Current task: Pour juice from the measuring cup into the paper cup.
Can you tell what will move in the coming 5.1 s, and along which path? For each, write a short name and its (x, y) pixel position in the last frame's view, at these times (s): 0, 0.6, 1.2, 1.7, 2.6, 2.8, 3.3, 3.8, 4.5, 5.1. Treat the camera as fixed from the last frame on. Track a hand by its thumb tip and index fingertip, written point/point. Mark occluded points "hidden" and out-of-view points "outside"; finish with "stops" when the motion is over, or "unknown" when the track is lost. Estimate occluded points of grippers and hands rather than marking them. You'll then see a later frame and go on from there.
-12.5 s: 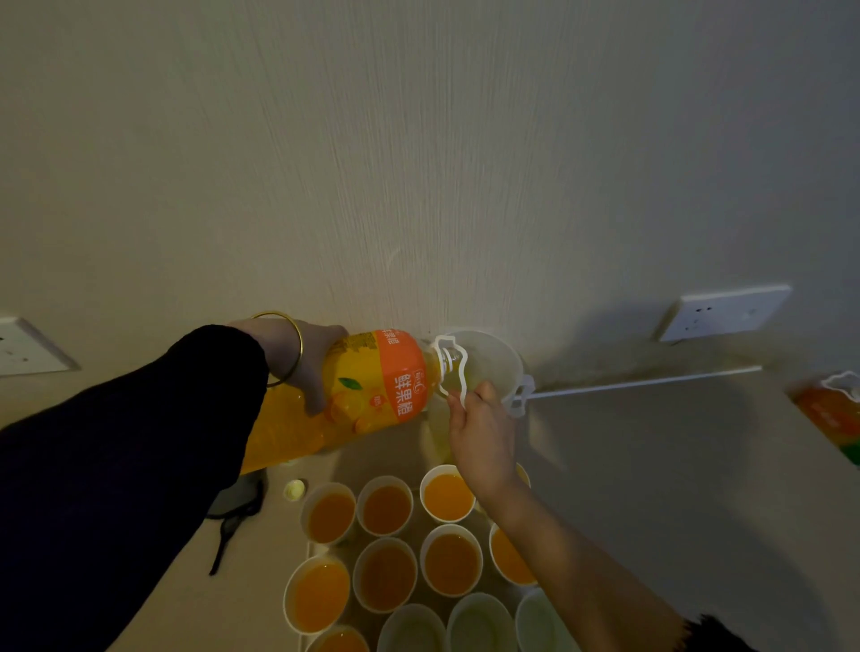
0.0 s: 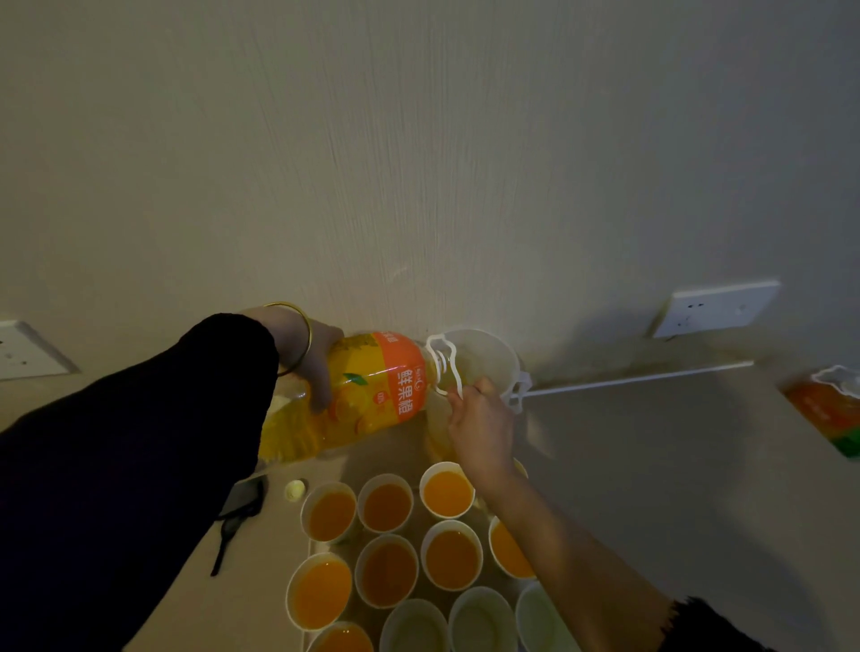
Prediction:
large orange juice bottle: (347, 395) (347, 404) (321, 347) (341, 369) (343, 384) stops
clear plastic measuring cup: (470, 387) (470, 387) (470, 387) (470, 387) (470, 387) (470, 387) (466, 395) (466, 396) (506, 369) (470, 509)
left hand: (322, 418)/(331, 363) (329, 422)/(346, 355) (318, 382)/(296, 293) (313, 384)/(268, 334) (343, 379)/(301, 337) (328, 385)/(280, 351) (297, 475)/(269, 450) (279, 483)/(255, 459) (300, 488)/(298, 467) (309, 518)/(323, 514)
right hand: (453, 386)/(455, 393) (466, 378)/(467, 380) (349, 193)/(338, 209) (288, 263)/(281, 275) (332, 349)/(323, 335) (443, 324)/(438, 311) (504, 356)/(504, 380) (509, 366)/(508, 395) (556, 312)/(568, 345) (531, 413)/(550, 441)

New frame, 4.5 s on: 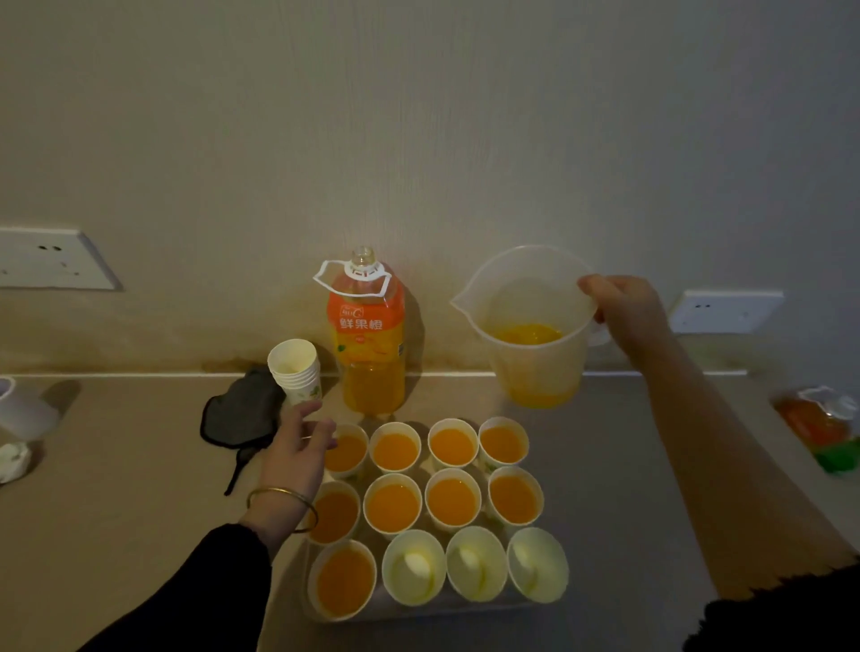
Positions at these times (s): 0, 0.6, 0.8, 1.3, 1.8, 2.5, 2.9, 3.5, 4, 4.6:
clear plastic measuring cup: (532, 327) (500, 423) (477, 460) (474, 594) (504, 635) (527, 636) (530, 631) stops
left hand: (328, 415)/(325, 398) (336, 439)/(348, 438) (334, 447)/(350, 454) (328, 465)/(346, 480) (331, 453)/(350, 463) (324, 449)/(344, 464) (328, 451)/(347, 465) (331, 457)/(349, 472) (335, 462)/(351, 478) (334, 465)/(350, 480)
right hand: (584, 280)/(589, 313) (563, 348)/(573, 379) (546, 388)/(565, 426) (509, 518)/(556, 569) (501, 536)/(566, 600) (505, 540)/(558, 575) (497, 538)/(547, 568) (487, 529)/(524, 553) stops

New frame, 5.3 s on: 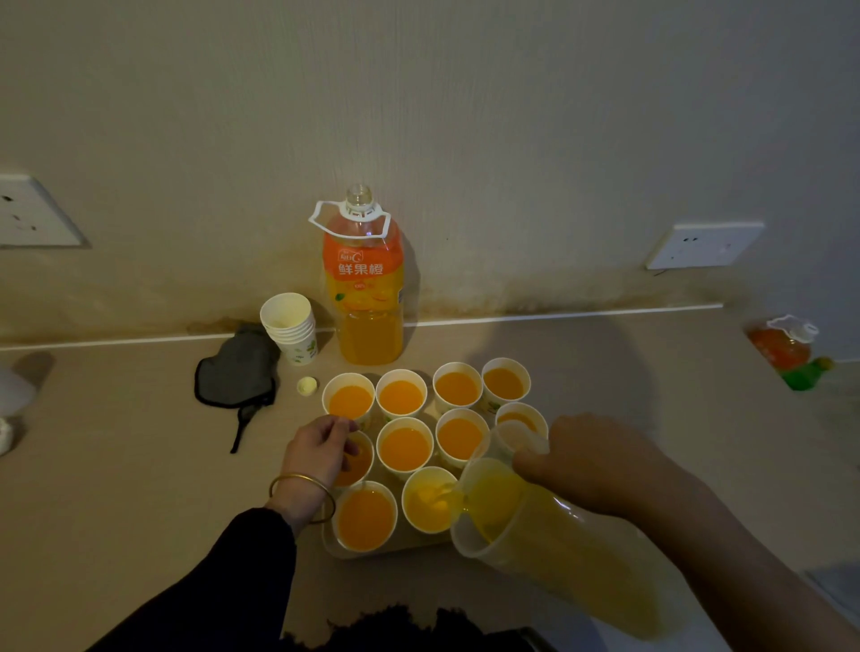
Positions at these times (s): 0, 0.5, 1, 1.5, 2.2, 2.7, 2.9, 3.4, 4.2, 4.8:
clear plastic measuring cup: (559, 532) (560, 532) (557, 533) (557, 533) (555, 531) (556, 531) (556, 531) (554, 530) (541, 516) (576, 508)
left hand: (341, 414)/(360, 427) (343, 417)/(363, 429) (344, 418)/(362, 430) (346, 418)/(364, 433) (347, 422)/(366, 436) (346, 425)/(366, 438) (346, 426)/(365, 440) (347, 427)/(367, 440) (342, 414)/(365, 429) (393, 387)/(418, 403)
right hand: (508, 449)/(557, 467) (511, 448)/(555, 467) (505, 448)/(552, 466) (502, 446)/(551, 464) (502, 444)/(550, 463) (500, 444)/(551, 464) (499, 444)/(551, 464) (499, 443)/(549, 464) (500, 431)/(546, 460) (539, 415)/(585, 447)

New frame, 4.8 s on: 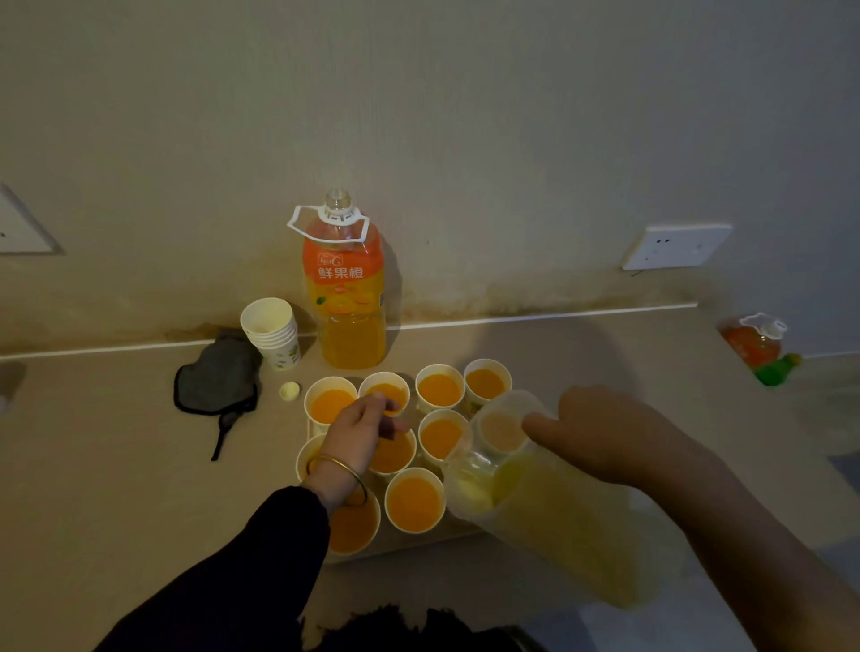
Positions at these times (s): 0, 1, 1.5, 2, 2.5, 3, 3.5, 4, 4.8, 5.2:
clear plastic measuring cup: (551, 501) (598, 486) (590, 480) (597, 481) (597, 483) (597, 486) (598, 485) stops
left hand: (374, 389)/(399, 404) (390, 398)/(414, 411) (395, 398)/(416, 409) (400, 402)/(425, 416) (403, 401)/(423, 414) (403, 402)/(423, 414) (401, 404)/(424, 417) (401, 405)/(423, 419) (387, 408)/(411, 418) (383, 412)/(404, 422)
right hand: (515, 412)/(560, 442) (544, 421)/(592, 429) (533, 418)/(580, 420) (538, 420)/(586, 422) (536, 424)/(580, 425) (532, 424)/(575, 426) (533, 425)/(573, 420) (530, 422)/(578, 420) (527, 422)/(575, 418) (524, 422)/(570, 420)

